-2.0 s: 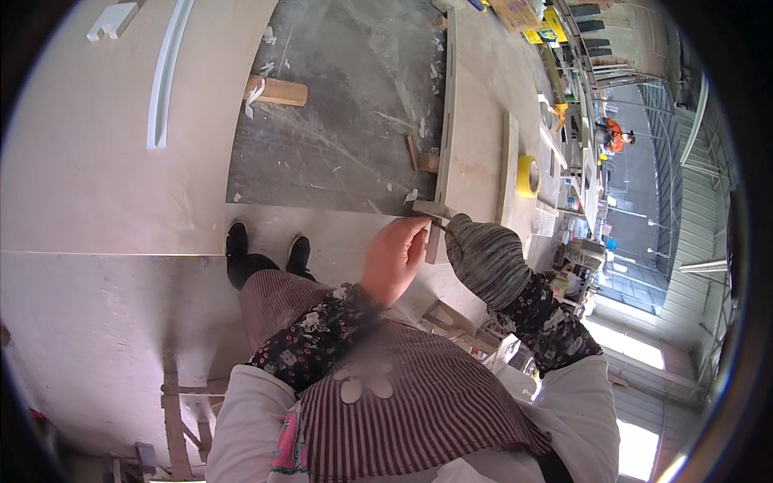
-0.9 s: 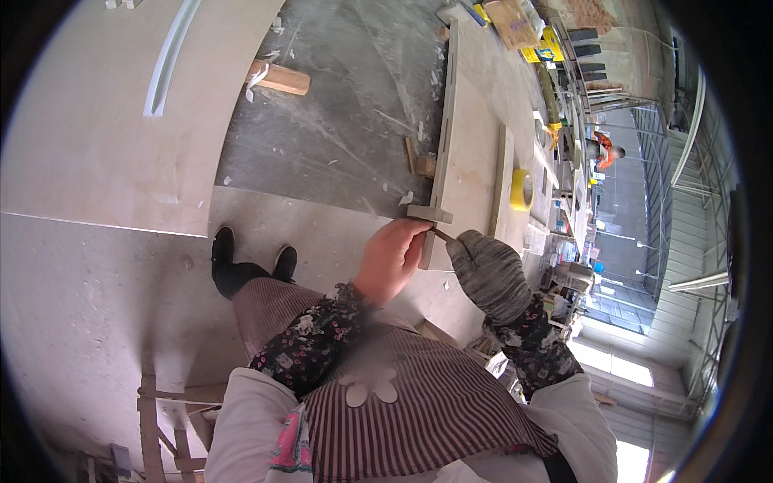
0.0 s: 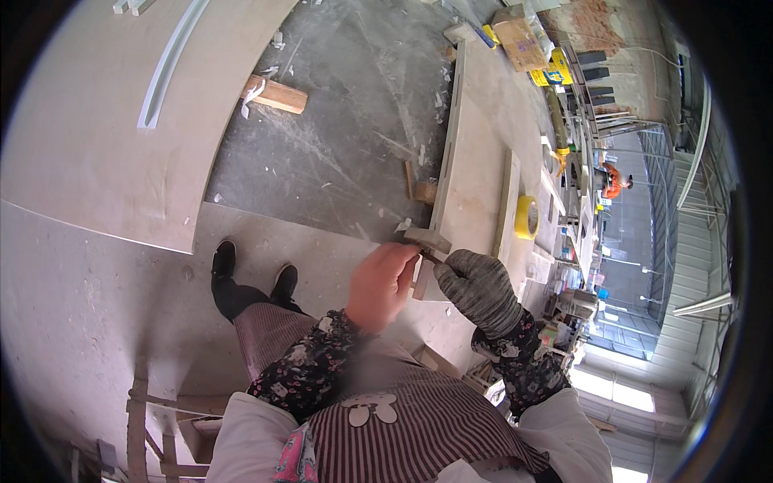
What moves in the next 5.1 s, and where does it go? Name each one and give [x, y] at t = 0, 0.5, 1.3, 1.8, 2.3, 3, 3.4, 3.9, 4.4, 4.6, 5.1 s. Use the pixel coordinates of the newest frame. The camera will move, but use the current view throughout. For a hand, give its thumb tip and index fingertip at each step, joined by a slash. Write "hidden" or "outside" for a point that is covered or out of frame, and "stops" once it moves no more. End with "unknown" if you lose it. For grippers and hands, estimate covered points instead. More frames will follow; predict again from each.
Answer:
thin metal scraper blade: [431, 257] [431, 255] [428, 258] [428, 256] [420, 281] [420, 287] [428, 275] [438, 259] [427, 263] [420, 283] [457, 310]
left hand: [413, 260]/[415, 251] [410, 264]/[417, 252] [412, 263]/[413, 257] [414, 260]/[417, 253] [406, 282]/[407, 277] [404, 288]/[407, 284] [373, 292]/[389, 275] [400, 281]/[410, 262] [409, 271]/[410, 263] [404, 288]/[406, 274] [441, 316]/[445, 310]
right hand: [438, 271]/[446, 271] [440, 263]/[448, 266] [438, 262]/[439, 264] [439, 265]/[442, 260] [431, 286]/[434, 287] [432, 284]/[431, 296] [441, 318]/[444, 311] [455, 270]/[458, 272] [439, 276]/[448, 272] [437, 294]/[439, 284] [468, 322]/[463, 310]

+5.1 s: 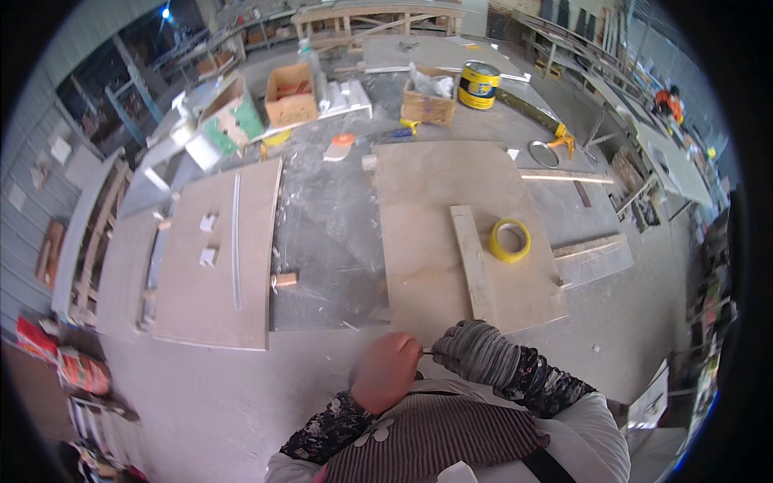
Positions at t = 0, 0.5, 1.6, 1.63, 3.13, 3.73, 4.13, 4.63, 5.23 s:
thin metal scraper blade: [428, 353] [553, 348] [529, 305] [528, 306] [525, 310] [523, 324] [533, 332] [531, 335] [528, 338]
left hand: [415, 361]/[415, 355] [493, 324]/[499, 310] [522, 297]/[520, 271] [523, 296]/[520, 271] [517, 300]/[520, 273] unknown
right hand: [439, 359]/[443, 351] [556, 353]/[553, 342] [534, 314]/[527, 305] [533, 314]/[527, 306] [529, 319]/[526, 309] [530, 333]/[525, 324] [537, 337]/[534, 331] [535, 353]/[528, 342] [538, 353]/[533, 344]

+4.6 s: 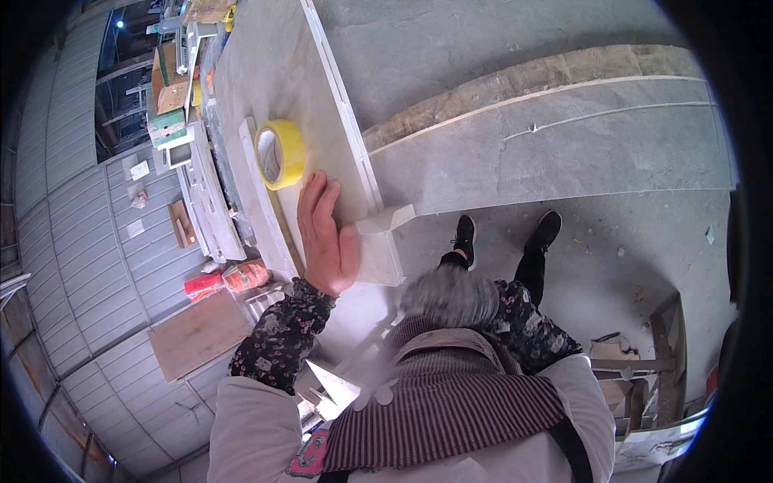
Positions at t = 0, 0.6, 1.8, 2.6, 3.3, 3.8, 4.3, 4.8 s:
thin metal scraper blade: [402, 269] [410, 267] [397, 128] [492, 47] outside [345, 132] hidden hidden
left hand: [344, 227]/[332, 185] [348, 226]/[335, 184] [380, 214]/[367, 180] [554, 202]/[534, 189] [483, 47]/[448, 112] [470, 76]/[423, 107] [467, 68]/[420, 101] [452, 76]/[424, 95]
right hand: [420, 293]/[402, 275] [422, 296]/[414, 280] [422, 136]/[418, 123] [509, 35]/[495, 18] unknown

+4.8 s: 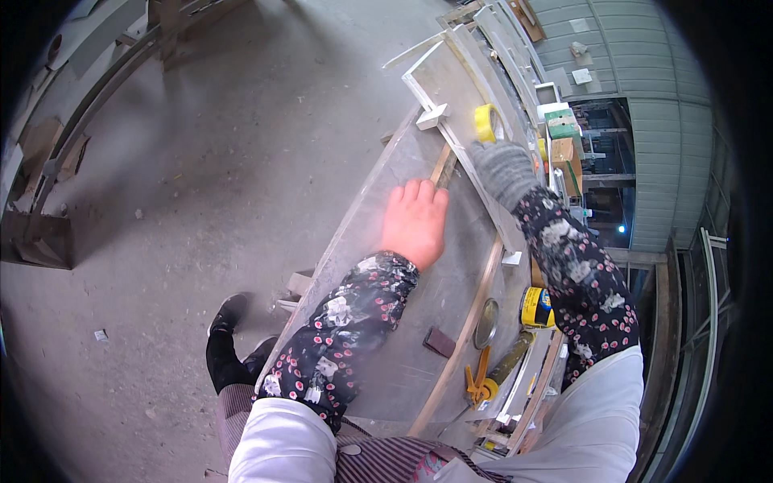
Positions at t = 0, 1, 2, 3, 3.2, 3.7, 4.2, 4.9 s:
left hand: [433, 218]/[441, 199] [430, 219]/[438, 202] [416, 217]/[432, 192] [414, 216]/[429, 192] [414, 215]/[429, 191] [415, 214]/[429, 190] [401, 208]/[416, 182] [352, 202]/[352, 160]
right hand: [483, 159]/[480, 154] [485, 175]/[483, 170] [496, 212]/[492, 203] [499, 221]/[497, 214] [502, 232]/[498, 222] [500, 220]/[498, 213] [511, 254]/[510, 247] [532, 346]/[535, 337]

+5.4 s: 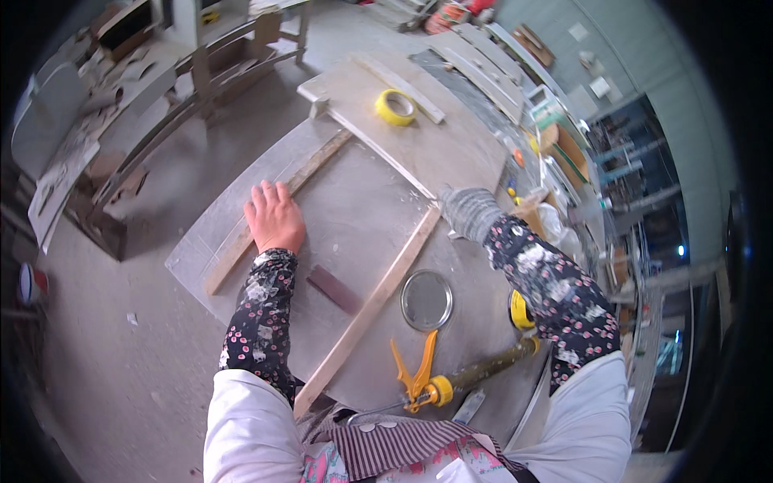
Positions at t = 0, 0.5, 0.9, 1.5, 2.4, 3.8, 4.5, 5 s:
right hand: [448, 207]/[446, 197] [424, 177]/[422, 175] [423, 172]/[420, 169] [450, 191]/[448, 188] [468, 218]/[458, 201] [465, 207]/[468, 206] [472, 213]/[470, 208] [460, 236]/[455, 226]

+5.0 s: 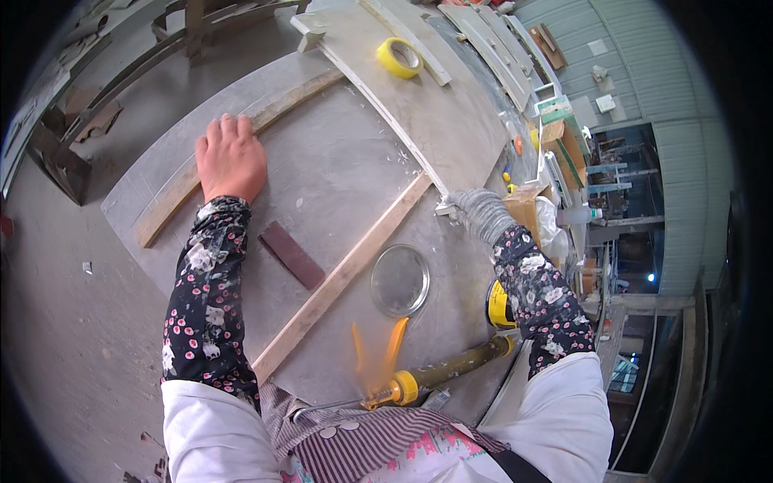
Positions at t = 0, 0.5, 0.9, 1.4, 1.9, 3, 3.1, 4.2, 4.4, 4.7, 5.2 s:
thin metal scraper blade: hidden [442, 255] [434, 180] hidden hidden hidden hidden hidden hidden hidden [493, 219]
small white notched clamp block: [447, 209] [438, 270] [444, 267] stops
right hand: [452, 214]/[449, 201] [443, 269]/[442, 252] [452, 189]/[451, 183] [471, 201]/[471, 199] [483, 216]/[483, 216] [495, 234]/[495, 230] [495, 231]/[495, 228] [465, 189]/[464, 185] [476, 205]/[474, 201] [474, 207]/[471, 203] [496, 229]/[497, 226]

